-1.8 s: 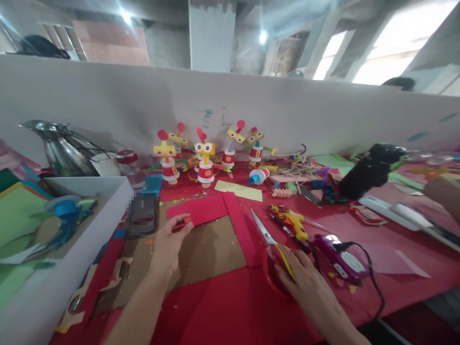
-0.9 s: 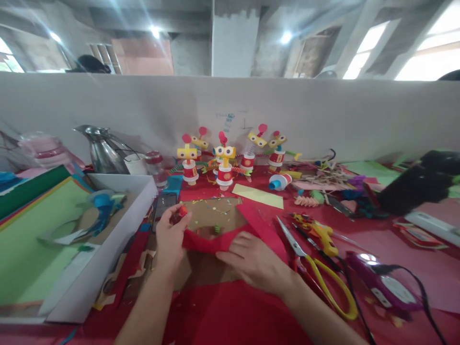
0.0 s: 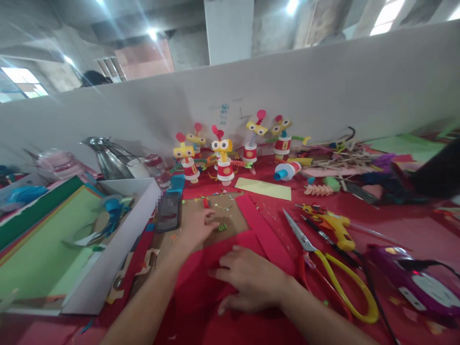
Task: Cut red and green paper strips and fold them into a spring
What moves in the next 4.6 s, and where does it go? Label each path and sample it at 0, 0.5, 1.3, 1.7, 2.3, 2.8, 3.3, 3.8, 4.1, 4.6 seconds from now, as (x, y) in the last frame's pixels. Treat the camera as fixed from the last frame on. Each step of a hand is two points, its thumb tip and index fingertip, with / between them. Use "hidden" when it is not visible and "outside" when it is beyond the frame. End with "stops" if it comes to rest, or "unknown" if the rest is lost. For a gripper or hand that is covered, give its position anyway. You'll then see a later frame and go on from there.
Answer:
wide red paper sheet: (217, 265) (207, 276) (207, 276) (207, 276) (207, 276) (207, 276) (207, 276) (207, 276) (207, 276) (214, 271)
long red paper strip: (264, 235) (264, 235) (264, 235) (264, 235) (264, 235) (264, 235) (264, 235) (264, 235) (251, 220) (246, 203)
small green paper spring: (222, 227) (209, 230) (203, 224) (222, 199) (210, 199) stops
left hand: (217, 223)/(217, 212) (209, 233)/(210, 228) (197, 222)/(204, 212) (207, 230)/(208, 219) (203, 239)/(212, 228) (201, 240)/(198, 225) (203, 239)/(208, 224) (178, 228)/(184, 224) (196, 237)/(199, 232) (202, 255)/(200, 248)
right hand: (219, 310)/(212, 275) (229, 250)/(230, 250) (205, 241)/(204, 217) (217, 204)/(214, 201) (217, 221)/(209, 213) (215, 227)/(211, 214) (222, 231)/(215, 217) (231, 245)/(226, 234) (254, 232)/(260, 215) (262, 208)/(254, 200)

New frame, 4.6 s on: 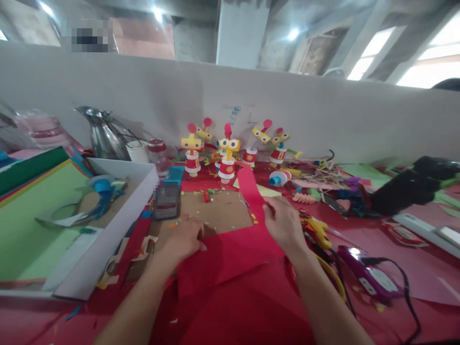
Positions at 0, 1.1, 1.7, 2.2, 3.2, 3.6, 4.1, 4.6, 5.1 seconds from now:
wide red paper sheet: (224, 258) (232, 228) (221, 236) (223, 232) (226, 208) (220, 221) (224, 220) stops
long red paper strip: (255, 199) (296, 186) (271, 221) (272, 229) (275, 246) stops
left hand: (203, 245)/(202, 239) (202, 209)/(208, 203) (182, 205)/(183, 205) (188, 244)/(190, 223) (189, 219)/(187, 203) (183, 224)/(182, 210) (185, 212)/(186, 216) (202, 231)/(203, 225) (192, 204)/(197, 206)
right hand: (268, 206)/(260, 198) (304, 203)/(305, 189) (267, 212)/(259, 212) (253, 231)/(257, 211) (257, 215)/(258, 210) (253, 225)/(256, 207) (259, 231)/(251, 213) (257, 225)/(252, 223) (253, 227)/(248, 230)

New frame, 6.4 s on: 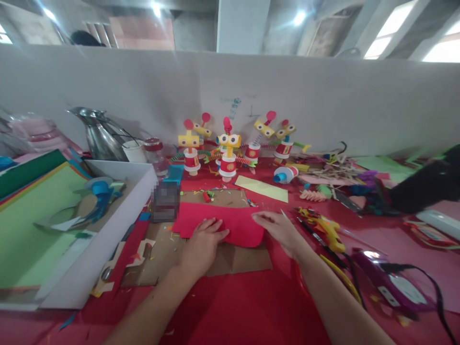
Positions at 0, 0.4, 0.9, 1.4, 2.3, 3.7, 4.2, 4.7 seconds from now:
wide red paper sheet: (219, 222) (223, 217) (223, 211) stops
long red paper strip: (280, 256) (280, 256) (280, 256) (280, 256) (243, 217) (224, 247) stops
thin red paper offcut: (244, 243) (238, 247) (229, 246) (161, 205) hidden hidden hidden hidden
left hand: (216, 237)/(230, 231) (223, 247)/(238, 238) (216, 249)/(225, 250) (167, 201)/(168, 200) (182, 218)/(180, 221) (217, 257)/(216, 260) (215, 251)/(213, 256) (210, 248)/(202, 255)
right hand: (255, 215)/(250, 218) (260, 214)/(253, 206) (277, 208)/(262, 204) (332, 227)/(324, 210) (245, 214)/(245, 209) (238, 255)/(235, 257) (245, 250)/(244, 253) (247, 247)/(252, 251)

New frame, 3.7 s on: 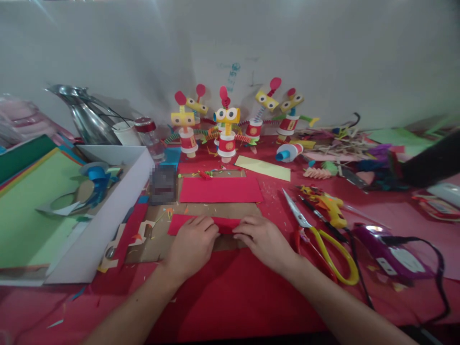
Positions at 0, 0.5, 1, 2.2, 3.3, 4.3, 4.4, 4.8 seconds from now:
long red paper strip: (221, 225) (223, 224) (220, 224) (213, 226) (217, 221) (202, 193) (206, 195) (207, 196)
left hand: (215, 234)/(215, 237) (214, 229)/(212, 234) (209, 226)/(201, 233) (172, 232)/(167, 239) (231, 224)/(227, 221) (209, 198)/(203, 206) (200, 193)/(192, 202) (206, 203)/(201, 203)
right hand: (237, 232)/(233, 234) (243, 227)/(242, 230) (246, 224)/(251, 228) (253, 225)/(256, 222) (261, 226)/(254, 221) (228, 219)/(226, 211) (232, 222)/(229, 210) (233, 221)/(232, 208)

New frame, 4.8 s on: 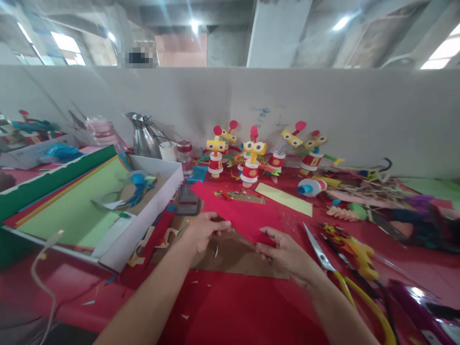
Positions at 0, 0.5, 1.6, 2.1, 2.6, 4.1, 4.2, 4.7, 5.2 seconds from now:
long red paper strip: (234, 215) (245, 228) (244, 239) (238, 263) (244, 278) (230, 247) (231, 246) stops
left hand: (232, 221)/(225, 221) (247, 231)/(239, 236) (215, 204)/(206, 209) (225, 209)/(220, 215) (258, 250)/(252, 253) (240, 253)/(240, 258) (241, 251)/(240, 257) (240, 245)/(239, 251) (239, 244)/(236, 248)
right hand: (255, 244)/(253, 232) (246, 246)/(244, 248) (249, 260)/(253, 266) (249, 255)/(246, 249) (270, 222)/(267, 226) unknown

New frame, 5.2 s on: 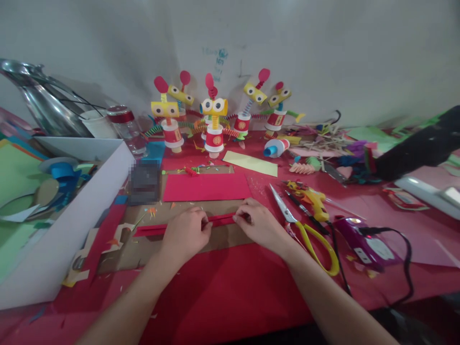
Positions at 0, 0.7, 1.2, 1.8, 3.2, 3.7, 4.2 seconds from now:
long red paper strip: (195, 224) (196, 224) (194, 225) (189, 226) (188, 211) (187, 223) (189, 220)
left hand: (207, 222)/(204, 227) (208, 223)/(204, 222) (203, 224)/(198, 227) (164, 233)/(157, 241) (205, 206)/(211, 203) (211, 213)/(221, 210) (217, 214)/(223, 207)
right hand: (237, 216)/(238, 222) (237, 225)/(220, 219) (227, 249)/(221, 220) unknown

